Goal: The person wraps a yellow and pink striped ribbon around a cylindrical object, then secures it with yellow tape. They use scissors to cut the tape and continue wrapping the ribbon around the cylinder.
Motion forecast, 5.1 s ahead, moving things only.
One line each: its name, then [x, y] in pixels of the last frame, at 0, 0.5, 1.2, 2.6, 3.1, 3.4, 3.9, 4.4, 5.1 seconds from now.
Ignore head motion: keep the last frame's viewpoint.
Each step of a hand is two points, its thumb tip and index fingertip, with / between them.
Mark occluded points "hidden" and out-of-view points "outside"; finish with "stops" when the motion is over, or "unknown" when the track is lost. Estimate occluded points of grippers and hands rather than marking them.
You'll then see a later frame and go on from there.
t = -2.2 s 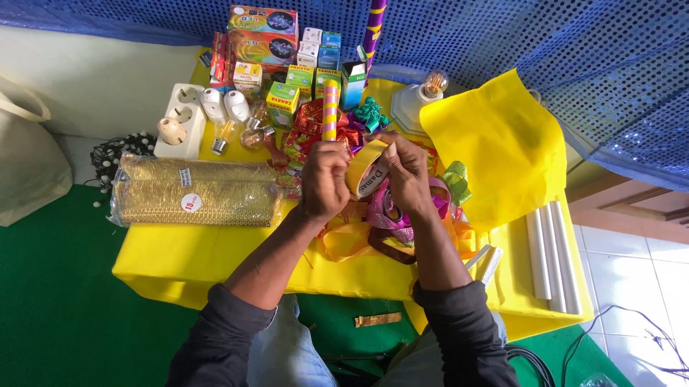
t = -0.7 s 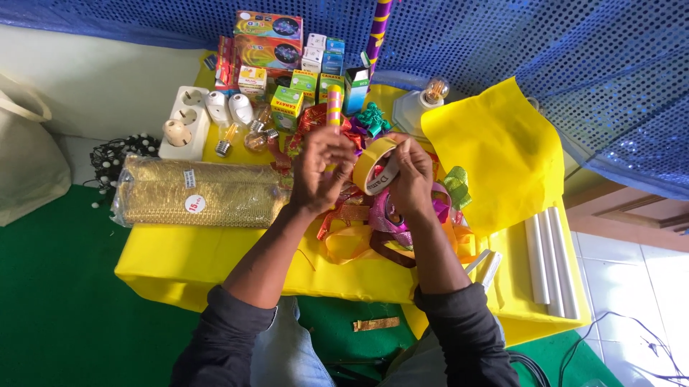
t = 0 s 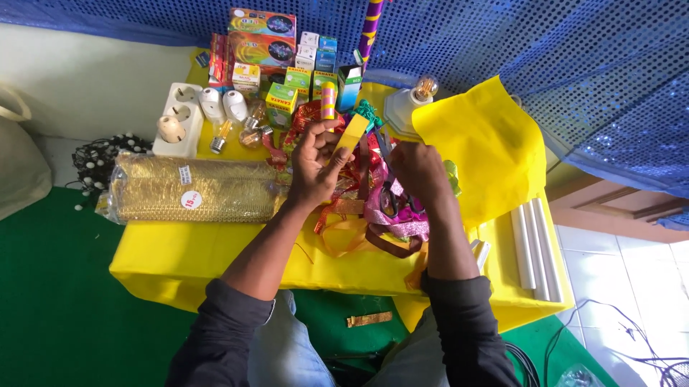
yellow tape roll: [350, 137] [348, 138] [344, 130] [331, 136] [334, 122] [325, 120] stops
black-handled scissors: [385, 172] [387, 161] [434, 127] [388, 132] [387, 123] [379, 124] [372, 140] stops
left hand: [349, 150]/[339, 124] [348, 150]/[339, 125] [338, 143]/[330, 119] [346, 146]/[324, 112] [341, 141]/[329, 112] [333, 133]/[320, 107] [338, 136]/[318, 100] [336, 141]/[328, 121] [326, 130]/[312, 110]
right hand: [391, 156]/[388, 159] [389, 165]/[396, 158] [453, 103]/[442, 114] [361, 174]/[364, 129] [380, 155]/[390, 121] [373, 163]/[387, 122] [381, 172]/[381, 130] stops

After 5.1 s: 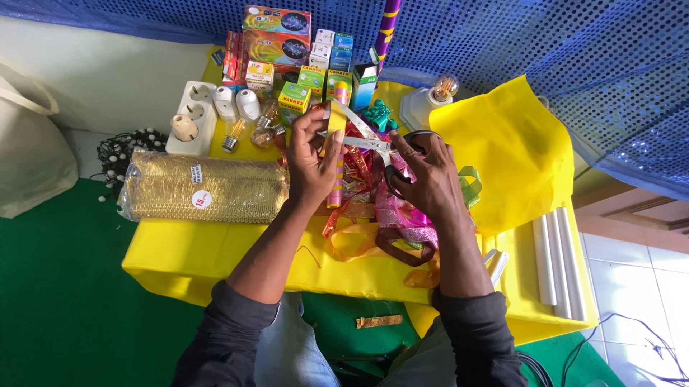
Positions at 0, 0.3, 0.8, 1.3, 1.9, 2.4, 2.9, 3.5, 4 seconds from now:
yellow tape roll: [335, 126] [334, 125] [334, 120] [332, 114] [336, 112] [330, 118] [322, 117] [304, 112] [319, 125]
black-handled scissors: [383, 146] [381, 143] [378, 144] [375, 148] [380, 142] [388, 137] [382, 145] [403, 129] [422, 155]
left hand: [335, 133]/[322, 112] [341, 136]/[326, 113] [344, 134]/[333, 125] [339, 132]/[329, 128] [344, 135]/[329, 114] [334, 136]/[324, 110] [331, 134]/[320, 118] [314, 126]/[296, 106] [330, 138]/[312, 114]
right hand: [392, 173]/[391, 133] [392, 172]/[394, 131] [385, 173]/[388, 133] [381, 173]/[387, 136] [385, 167]/[392, 131] [393, 164]/[402, 127] [389, 172]/[393, 133] [406, 163]/[417, 125] [418, 170]/[430, 168]

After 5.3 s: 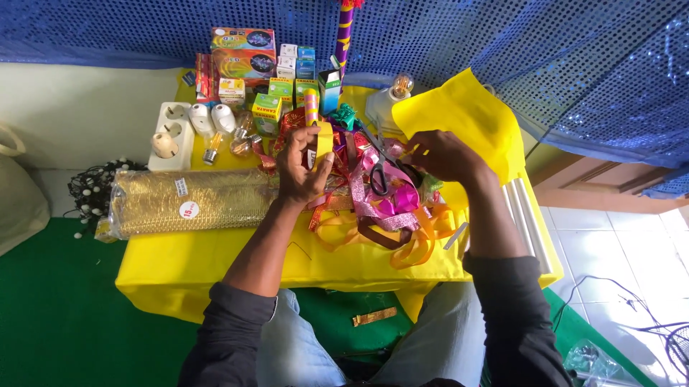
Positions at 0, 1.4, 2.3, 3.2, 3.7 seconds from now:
yellow tape roll: [321, 145] [330, 154] [331, 154] [343, 147] [342, 144]
thin metal cutter blade: [455, 235] [445, 223] [462, 223] [383, 125] [392, 120]
golden yellow satin ribbon: [422, 239] [422, 239] [426, 233] [419, 200] [417, 221]
left hand: [332, 155]/[320, 130] [339, 165]/[335, 143] [340, 167]/[337, 145] [346, 166]/[341, 135] [346, 160]/[335, 133]
right hand: [409, 156]/[405, 149] [442, 224]/[450, 212] [463, 222]/[464, 221] [395, 124]/[392, 120] [389, 136]/[393, 119]

